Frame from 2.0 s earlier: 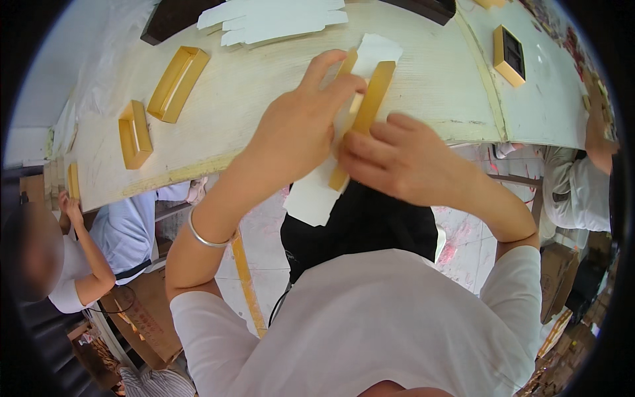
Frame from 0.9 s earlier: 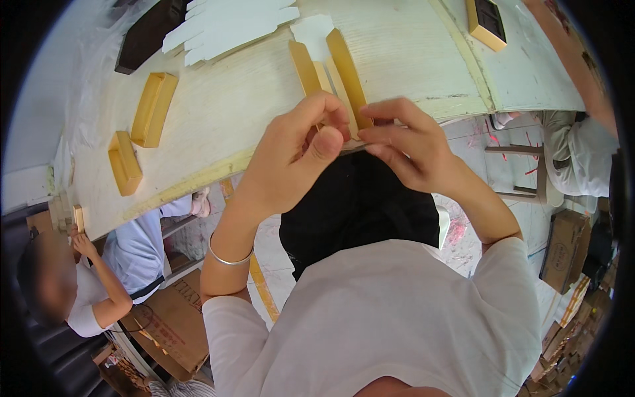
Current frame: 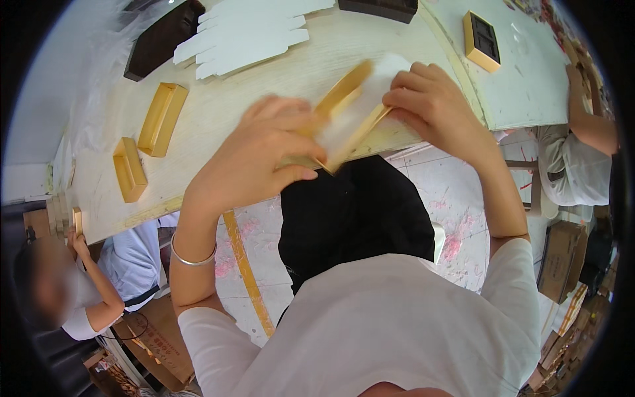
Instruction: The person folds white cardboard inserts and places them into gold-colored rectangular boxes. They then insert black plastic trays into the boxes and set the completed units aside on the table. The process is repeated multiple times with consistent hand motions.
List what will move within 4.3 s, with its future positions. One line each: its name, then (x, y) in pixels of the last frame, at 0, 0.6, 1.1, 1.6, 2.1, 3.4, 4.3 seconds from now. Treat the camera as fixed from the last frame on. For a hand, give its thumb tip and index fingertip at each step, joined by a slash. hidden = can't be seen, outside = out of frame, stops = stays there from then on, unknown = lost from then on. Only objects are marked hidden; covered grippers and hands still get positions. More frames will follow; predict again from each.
gold and white folding cardboard box: (349, 115) (334, 133) (330, 118) (323, 110) (326, 109) (336, 112) (353, 140)
black plastic tray: hidden hidden hidden outside outside hidden (328, 125)
left hand: (312, 166)/(321, 138) (326, 177)/(324, 150) (344, 167)/(338, 164) (334, 152)/(337, 119) (343, 163)/(331, 155) (342, 154)/(304, 80) (336, 164)/(316, 103)
right hand: (388, 125)/(389, 115) (377, 159)/(368, 151) (374, 170)/(356, 148) (356, 157)/(356, 144) (358, 162)/(351, 153) unknown

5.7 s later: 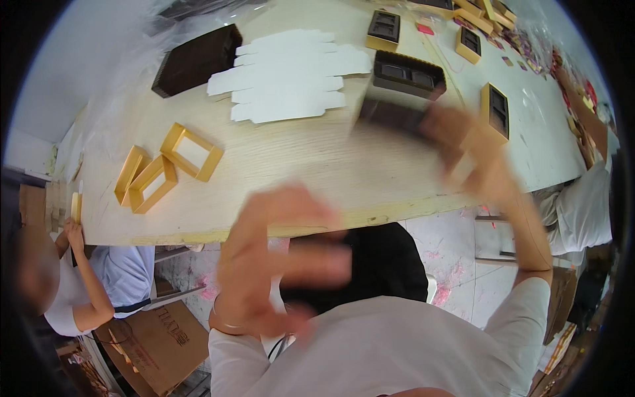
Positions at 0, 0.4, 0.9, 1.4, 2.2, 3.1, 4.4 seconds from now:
gold and white folding cardboard box: (288, 75) (290, 73) (326, 160) (343, 184) (348, 220) (336, 206) (360, 185)
right hand: (440, 167)/(434, 126) (334, 118)/(327, 81) (382, 193)/(373, 179) (378, 230)/(379, 215) (403, 253)/(392, 234) (364, 206)/(363, 206) (373, 237)/(374, 220)

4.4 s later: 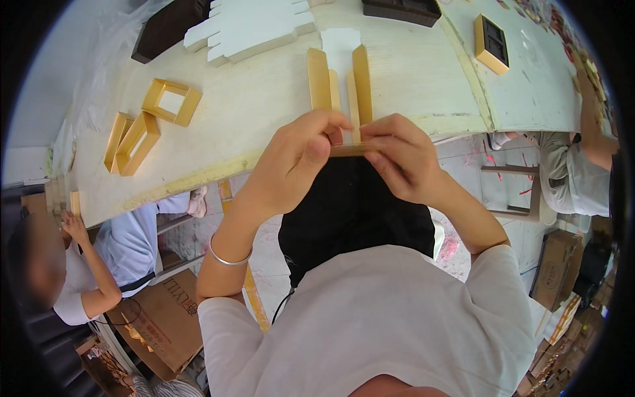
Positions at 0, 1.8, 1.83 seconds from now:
gold and white folding cardboard box: (341, 101) (335, 123) (336, 122)
left hand: (348, 144)/(345, 136) (314, 169)/(314, 144) (315, 171)/(314, 146)
right hand: (366, 162)/(362, 140) (396, 135)/(369, 122) (392, 142)/(367, 131)

